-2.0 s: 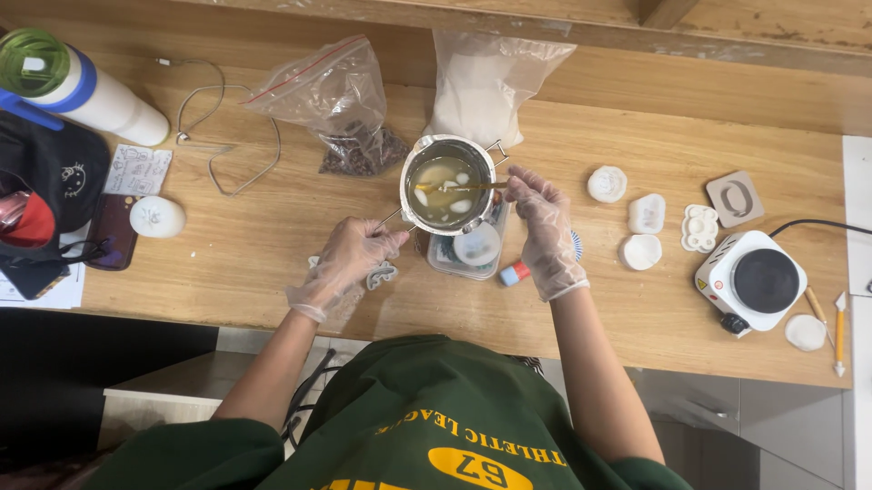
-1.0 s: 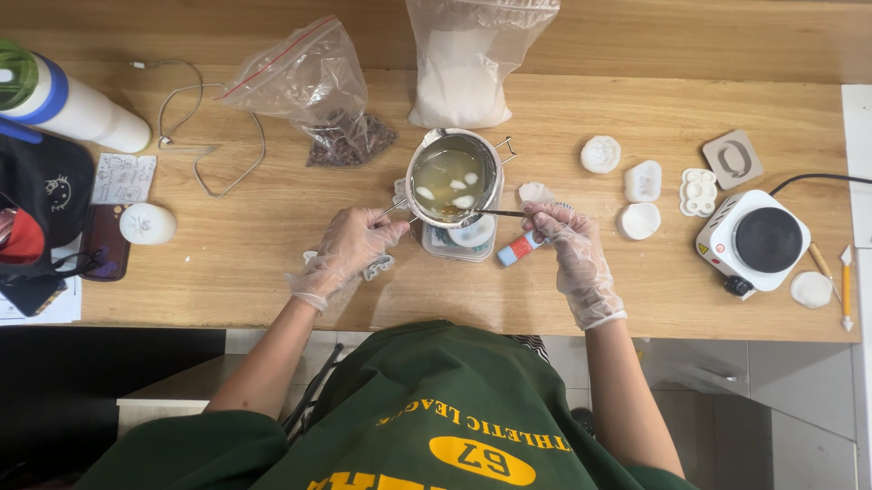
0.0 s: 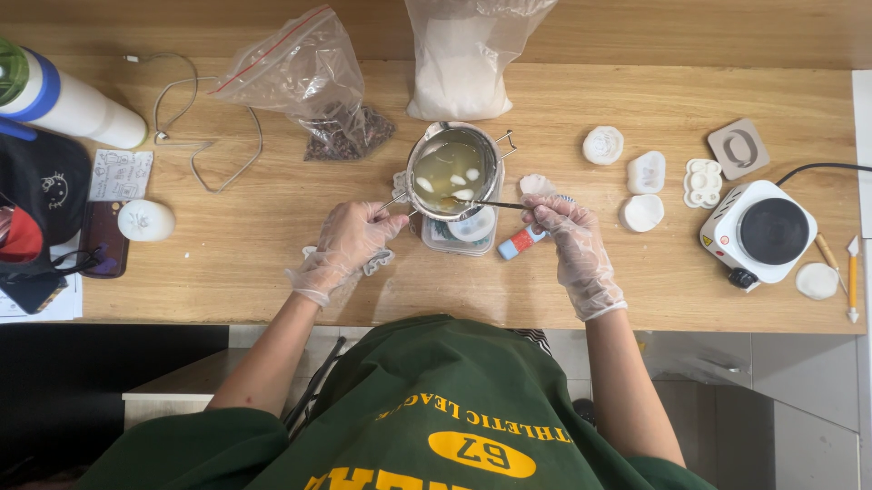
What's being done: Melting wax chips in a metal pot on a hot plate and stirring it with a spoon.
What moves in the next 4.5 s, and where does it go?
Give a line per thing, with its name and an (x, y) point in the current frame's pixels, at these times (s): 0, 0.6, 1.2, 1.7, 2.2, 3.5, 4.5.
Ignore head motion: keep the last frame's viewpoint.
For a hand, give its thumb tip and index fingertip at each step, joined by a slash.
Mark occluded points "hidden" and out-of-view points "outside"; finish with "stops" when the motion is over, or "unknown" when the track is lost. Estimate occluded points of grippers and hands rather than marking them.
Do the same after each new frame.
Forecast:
small steel melting pot with wire handle: (452, 171) (451, 166) (452, 168) (465, 166) (665, 198) (834, 232) (834, 232)
long gold spoon: (495, 204) (493, 191) (496, 192) (507, 186) (694, 233) (845, 257) (861, 263)
left hand: (407, 220)/(388, 231) (407, 219)/(390, 235) (407, 219)/(388, 235) (420, 217)/(402, 236) (595, 228)/(563, 241) (774, 227)/(764, 196) (836, 222)/(826, 220)
right hand: (537, 210)/(526, 205) (550, 205)/(538, 196) (554, 205)/(541, 196) (568, 200)/(556, 188) (756, 276)/(752, 260) outside outside

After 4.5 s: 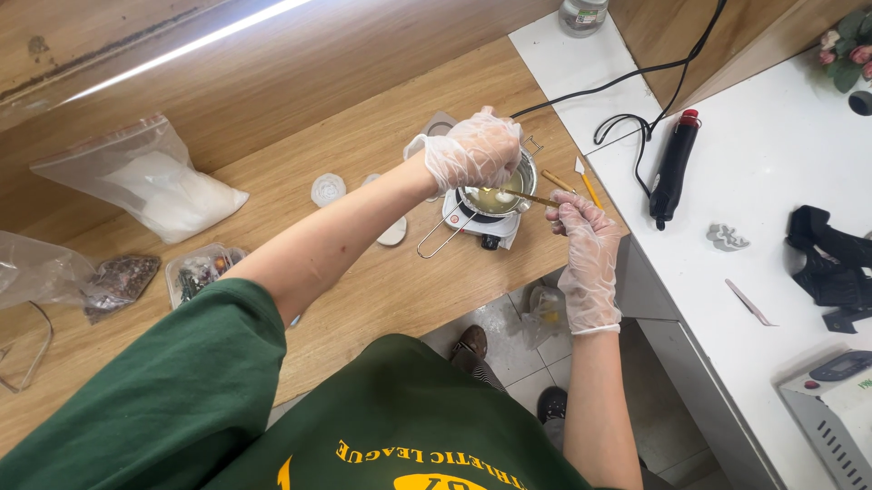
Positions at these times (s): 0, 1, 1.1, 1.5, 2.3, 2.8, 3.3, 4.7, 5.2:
left hand: (501, 169)/(495, 170) (483, 178)/(494, 183) (484, 175)/(492, 183) (494, 174)/(488, 173) (487, 182)/(495, 182) (493, 178)/(499, 173) (493, 189)/(499, 181) (480, 164)/(477, 163) (471, 163)/(478, 167)

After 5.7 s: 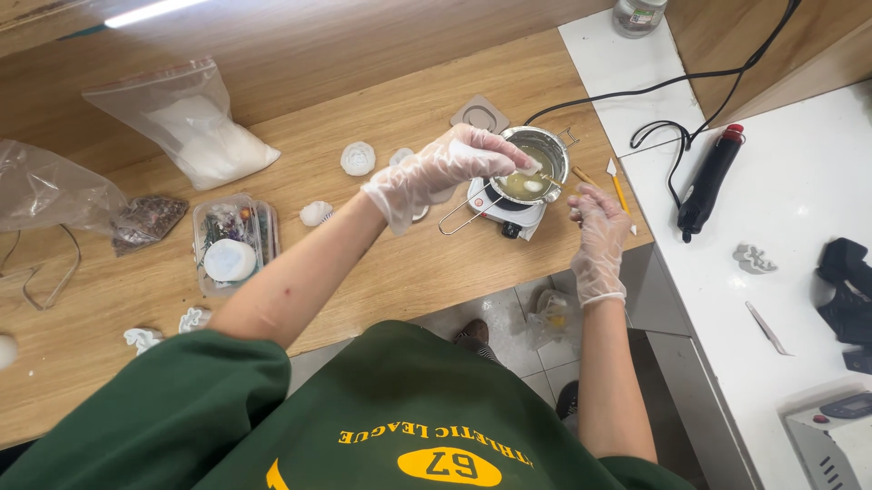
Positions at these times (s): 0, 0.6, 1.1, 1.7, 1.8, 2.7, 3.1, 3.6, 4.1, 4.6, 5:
left hand: (512, 171)/(527, 166) (501, 180)/(502, 164) (505, 203)/(528, 149) (518, 237)/(547, 172) (517, 238)/(546, 176) (502, 224)/(525, 172) (470, 301)/(481, 288) (482, 319)/(467, 332) (484, 250)/(529, 274) (476, 197)/(470, 210) (497, 193)/(505, 220)
right hand: (584, 195)/(582, 187) (551, 206)/(559, 192) (561, 206)/(582, 179) (534, 195)/(540, 157) (540, 186)/(540, 167) (533, 174)/(523, 160) (531, 163)/(528, 159) (556, 153)/(560, 155) (504, 265)/(498, 245) (538, 204)/(572, 193) (564, 183)/(562, 177)

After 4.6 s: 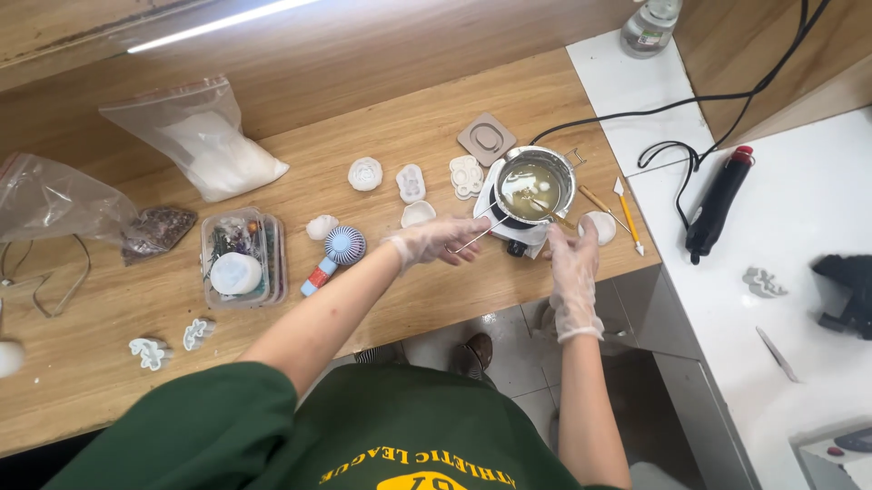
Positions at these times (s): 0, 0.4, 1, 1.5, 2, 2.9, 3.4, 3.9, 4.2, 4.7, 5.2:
small steel melting pot with wire handle: (534, 185) (543, 185) (487, 202) (255, 252) (104, 281) (130, 263) stops
long gold spoon: (555, 215) (561, 202) (496, 200) (231, 271) (79, 299) (132, 282) (158, 286) stops
left hand: (488, 221)/(481, 231) (509, 217)/(516, 243) (451, 230)/(459, 269) (268, 277)/(292, 319) (173, 321)/(173, 334) (178, 303)/(172, 316) (173, 302)/(169, 310) stops
right hand: (550, 229)/(584, 217) (577, 208)/(575, 201) (524, 197)/(516, 192) (337, 242)/(324, 234) (220, 266)/(213, 260) (271, 253)/(268, 246) (285, 258)/(282, 252) stops

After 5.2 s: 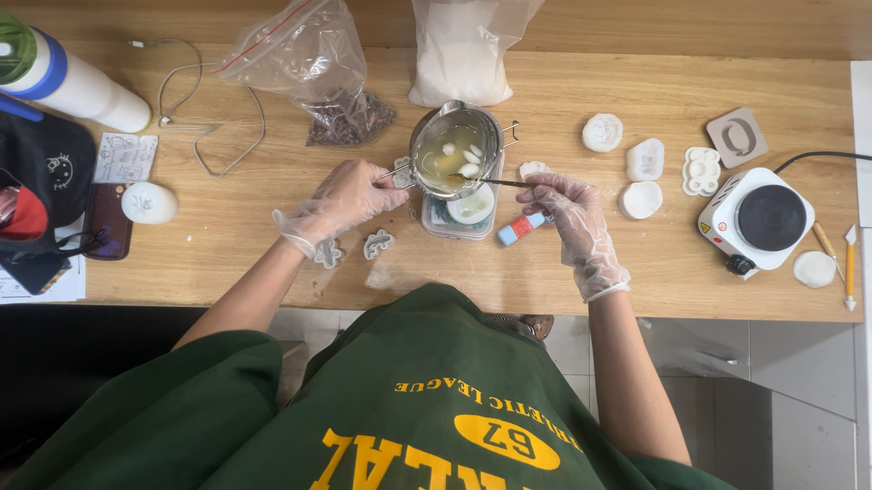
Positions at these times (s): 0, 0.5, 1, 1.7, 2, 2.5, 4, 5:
long gold spoon: (500, 182) (503, 173) (520, 181) (494, 202) (494, 205) (495, 204) (481, 167) (501, 205)
right hand: (538, 189)/(526, 181) (553, 186)/(540, 180) (572, 183)/(561, 179) (522, 185)/(515, 199) (528, 187)/(518, 197) (537, 192)/(526, 196) (521, 182)/(510, 173) (539, 200)/(531, 200)

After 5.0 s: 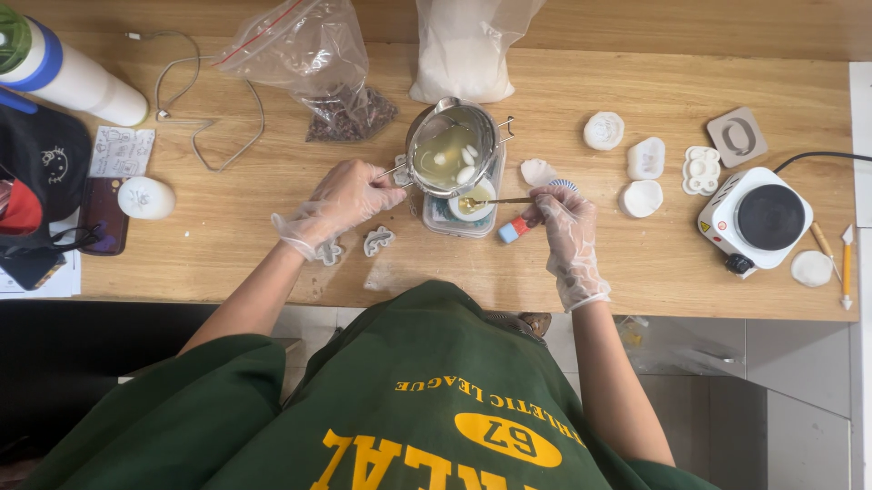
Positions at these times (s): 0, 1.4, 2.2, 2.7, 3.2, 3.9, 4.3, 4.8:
long gold spoon: (501, 201) (496, 161) (509, 184) (506, 182) (518, 187) (507, 201) stops
right hand: (540, 196)/(532, 196) (534, 180)/(523, 169) (556, 193)/(548, 186) (548, 189)/(539, 183) (565, 190)/(556, 186) (547, 193)/(537, 194) stops

